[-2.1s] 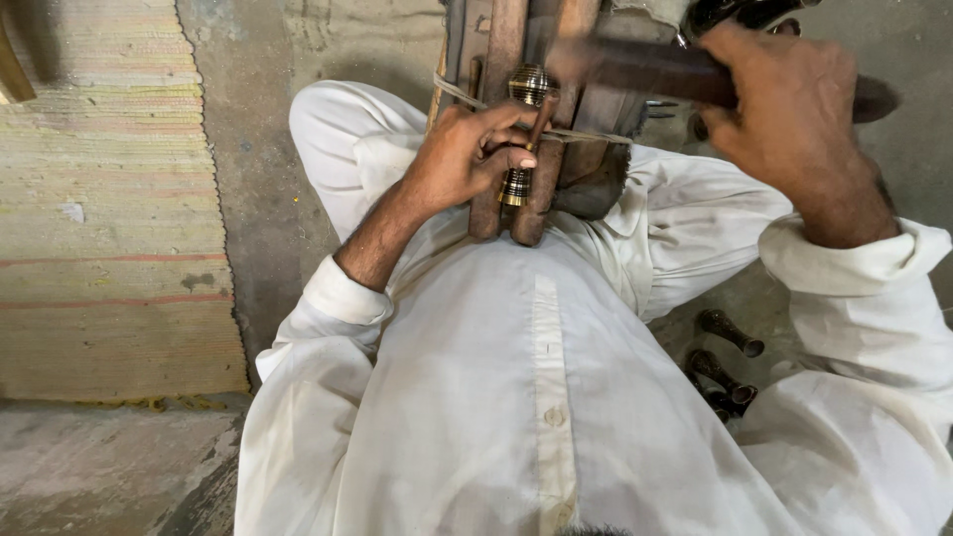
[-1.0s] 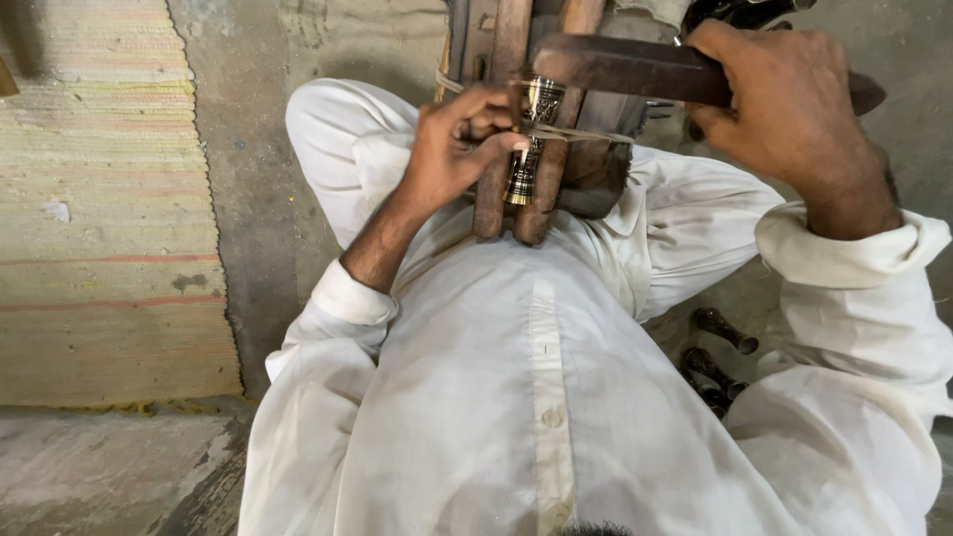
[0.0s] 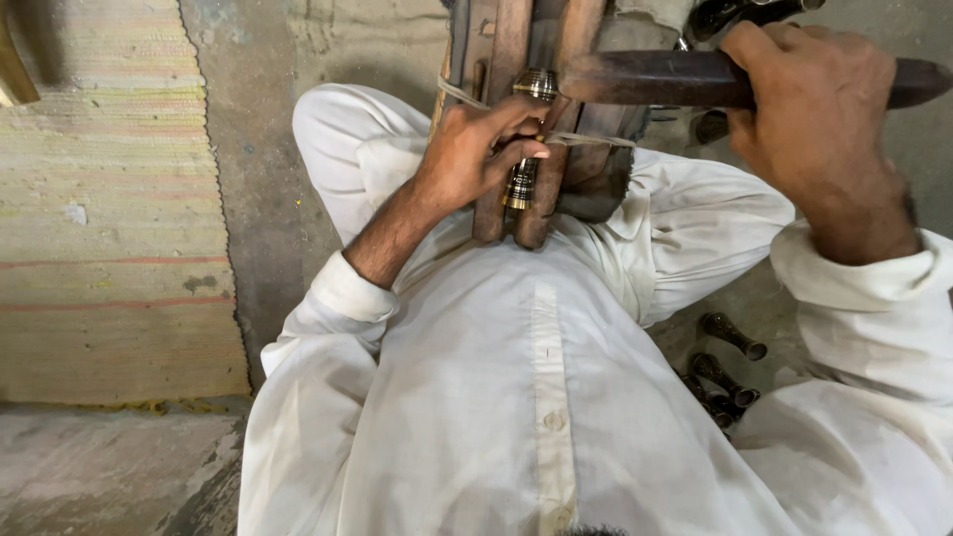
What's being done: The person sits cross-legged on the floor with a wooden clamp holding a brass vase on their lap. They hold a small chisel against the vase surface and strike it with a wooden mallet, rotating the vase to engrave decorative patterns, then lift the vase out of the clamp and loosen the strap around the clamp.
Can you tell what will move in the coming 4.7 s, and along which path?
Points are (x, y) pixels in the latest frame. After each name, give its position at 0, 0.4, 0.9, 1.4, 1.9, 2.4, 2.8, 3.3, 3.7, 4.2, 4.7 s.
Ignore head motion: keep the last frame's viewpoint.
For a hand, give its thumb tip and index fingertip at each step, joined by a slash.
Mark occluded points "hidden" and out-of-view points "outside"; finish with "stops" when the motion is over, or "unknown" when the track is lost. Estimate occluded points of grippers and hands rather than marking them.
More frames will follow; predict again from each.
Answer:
dark wooden mallet stick: (752, 80) (746, 46) (757, 70) (715, 61) (737, 83) (741, 77) (744, 36) (706, 42) (734, 22) (717, 17) (742, 47)
small chisel: (551, 119) (541, 121) (520, 117) (544, 126) (542, 129) (547, 124) (544, 123) (527, 126) (528, 122) (531, 126) (530, 134)
left hand: (542, 148)/(543, 106) (535, 146)/(538, 103) (523, 135)/(519, 105) (541, 159)/(539, 119) (539, 155)/(537, 115) (538, 156)/(538, 117) (537, 152)/(536, 112) (528, 155)/(525, 116) stops
right hand: (743, 87)/(746, 72) (737, 75)/(740, 40) (735, 90)/(723, 54) (705, 92)/(731, 60) (716, 101)/(716, 63) (731, 91)/(728, 59) (724, 99)/(715, 58) (690, 68)/(702, 14) (717, 58)/(705, 19) (716, 58)/(728, 27) (734, 73)/(726, 51)

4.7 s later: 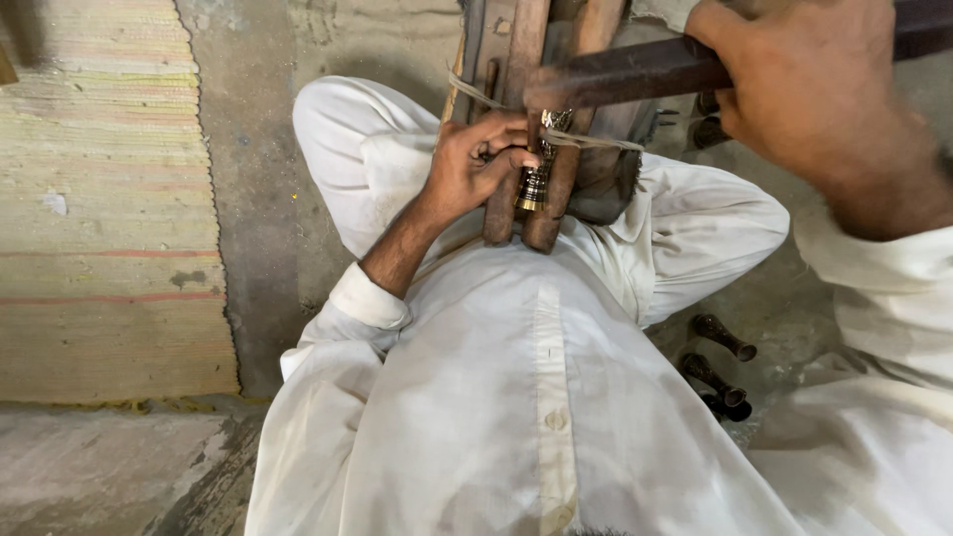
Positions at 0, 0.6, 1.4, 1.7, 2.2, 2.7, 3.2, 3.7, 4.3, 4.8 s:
dark wooden mallet stick: (744, 55) (724, 47) (760, 52) (766, 30) (790, 33) (794, 14) outside (628, 2) (576, 33) (675, 77)
small chisel: (533, 134) (489, 95) (589, 48) (586, 49) (576, 51) (558, 50) (543, 54) (466, 52) (461, 106) (535, 33)
left hand: (529, 153)/(530, 119) (509, 121)/(499, 92) (576, 82)/(581, 35) (575, 81)/(579, 35) (561, 82)/(574, 30) (548, 81)/(558, 35) (546, 73)/(551, 27) (492, 78)/(479, 47) (465, 133)/(463, 104) (531, 78)/(529, 35)
right hand: (735, 81)/(729, 58) (705, 77)/(713, 35) (732, 77)/(763, 59) (767, 71)/(792, 35) (778, 59)/(791, 21) (793, 45)/outside (784, 25)/outside (618, 53)/(652, 15) (542, 98)/(537, 70) (643, 108)/(634, 86)

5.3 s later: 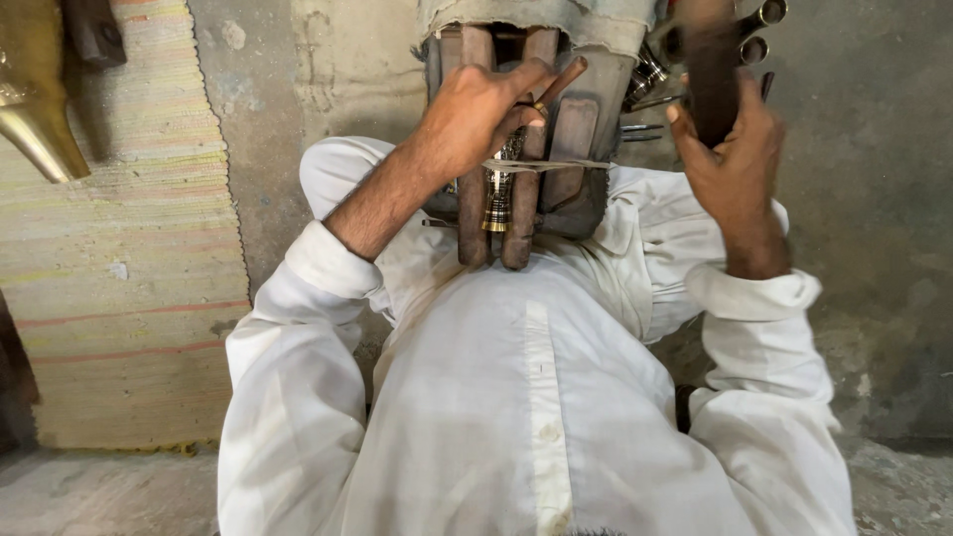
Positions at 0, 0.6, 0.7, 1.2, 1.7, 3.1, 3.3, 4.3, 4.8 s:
dark wooden mallet stick: (713, 77) (726, 57) (706, 55) (723, 70) (733, 48) (632, 128) (603, 110) (544, 69) (622, 133)
small chisel: (557, 85) (558, 82) (560, 82) (549, 89) (540, 87) (484, 73) (487, 81) (465, 131) (450, 118)
left hand: (543, 119)/(542, 77) (543, 114)/(541, 73) (543, 117)/(541, 77) (541, 115)/(536, 78) (528, 115)/(531, 73) (499, 109)/(484, 76) (501, 119)/(490, 86) (478, 161)/(469, 131) (469, 150)/(457, 118)
right hand: (671, 115)/(694, 92) (701, 83)/(733, 61) (708, 91)/(728, 61) (719, 86)/(727, 51) (726, 63)/(726, 34) (612, 177)/(622, 146) (579, 162)/(593, 144) (516, 127)/(518, 93) (601, 158)/(599, 152)

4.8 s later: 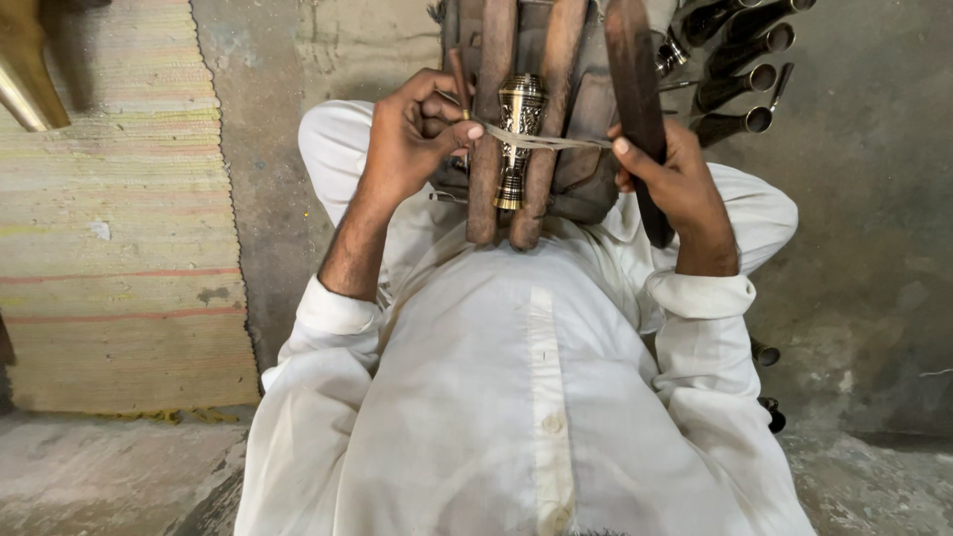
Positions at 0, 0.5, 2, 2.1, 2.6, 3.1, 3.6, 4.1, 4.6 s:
dark wooden mallet stick: (639, 116) (626, 148) (690, 115) (699, 94) (688, 102) (704, 107) (707, 96) (710, 83) (712, 91)
small chisel: (462, 88) (544, 129) (559, 127) (559, 129) (557, 127) (554, 129) (550, 129) (544, 131) (518, 115)
left hand: (479, 124)/(469, 89) (537, 164)/(538, 124) (546, 164)/(543, 125) (546, 164)/(543, 127) (543, 164)/(542, 126) (543, 166)/(541, 129) (539, 164)/(542, 126) (537, 165)/(542, 124) (520, 145)/(518, 115)
right hand: (615, 142)/(613, 135) (603, 184)/(603, 158) (680, 134)/(700, 110) (686, 130)/(703, 105) (688, 136)/(700, 108) (697, 128)/(702, 97) (696, 116)/(701, 85) (700, 114)/(702, 64) (698, 118)/(701, 78)

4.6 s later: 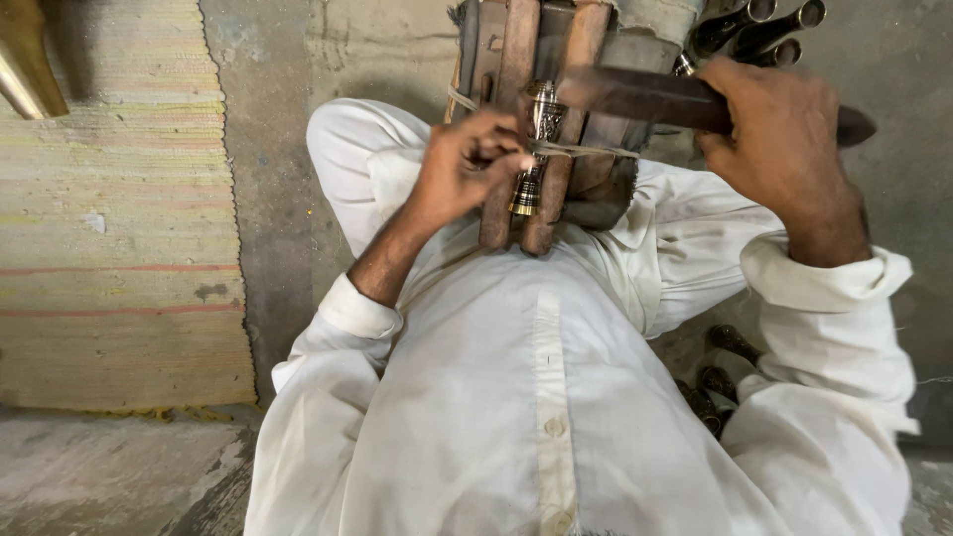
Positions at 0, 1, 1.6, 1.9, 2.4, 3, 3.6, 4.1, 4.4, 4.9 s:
dark wooden mallet stick: (715, 106) (653, 146) (696, 135) (697, 122) (703, 136) (714, 111) (737, 96) (734, 71) (738, 79) (707, 106)
small chisel: (524, 122) (571, 127) (568, 128) (569, 127) (569, 129) (565, 130) (552, 134) (543, 137) (543, 137) (554, 138)
left hand: (525, 152)/(525, 122) (556, 158)/(558, 125) (549, 158)/(548, 127) (549, 154)/(549, 126) (548, 155)/(550, 127) (550, 159)/(555, 124) (545, 165)/(543, 129) (536, 158)/(537, 123) (536, 153)/(536, 124) (546, 166)/(547, 129)
right hand: (700, 132)/(705, 93) (632, 183)/(650, 147) (697, 149)/(704, 124) (697, 152)/(709, 121) (695, 151)/(711, 127) (703, 128)/(727, 113) (727, 108)/(735, 77) (732, 103)/(729, 64) (741, 90)/(731, 61) (683, 121)/(700, 92)

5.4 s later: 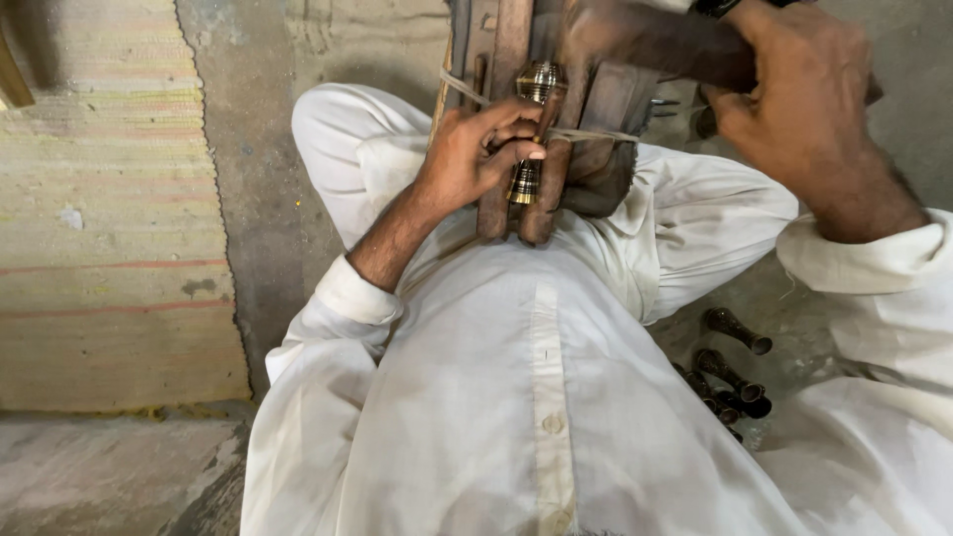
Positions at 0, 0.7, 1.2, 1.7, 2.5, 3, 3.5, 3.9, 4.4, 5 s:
dark wooden mallet stick: (722, 54) (735, 37) (780, 34) (692, 102) (733, 71) (744, 76) (749, 110) (686, 136) (637, 195) (798, 41)
small chisel: (546, 119) (546, 123) (545, 116) (568, 115) (569, 117) (570, 119) (543, 122) (453, 76) (511, 36) (565, 42)
left hand: (540, 148)/(542, 109) (537, 151)/(537, 113) (539, 149)/(537, 106) (552, 151)/(557, 116) (553, 152)/(560, 115) (551, 154)/(561, 115) (546, 135)/(549, 102) (474, 114)/(462, 74) (522, 79)/(516, 33) (554, 75)/(558, 27)
right hand: (723, 84)/(726, 57) (722, 69)/(731, 34) (726, 78)/(748, 42) (666, 123)/(693, 100) (696, 102)/(713, 77) (703, 111)/(724, 82) (728, 125)/(729, 94) (636, 152)/(647, 143) (608, 172)/(605, 171) (720, 66)/(751, 32)

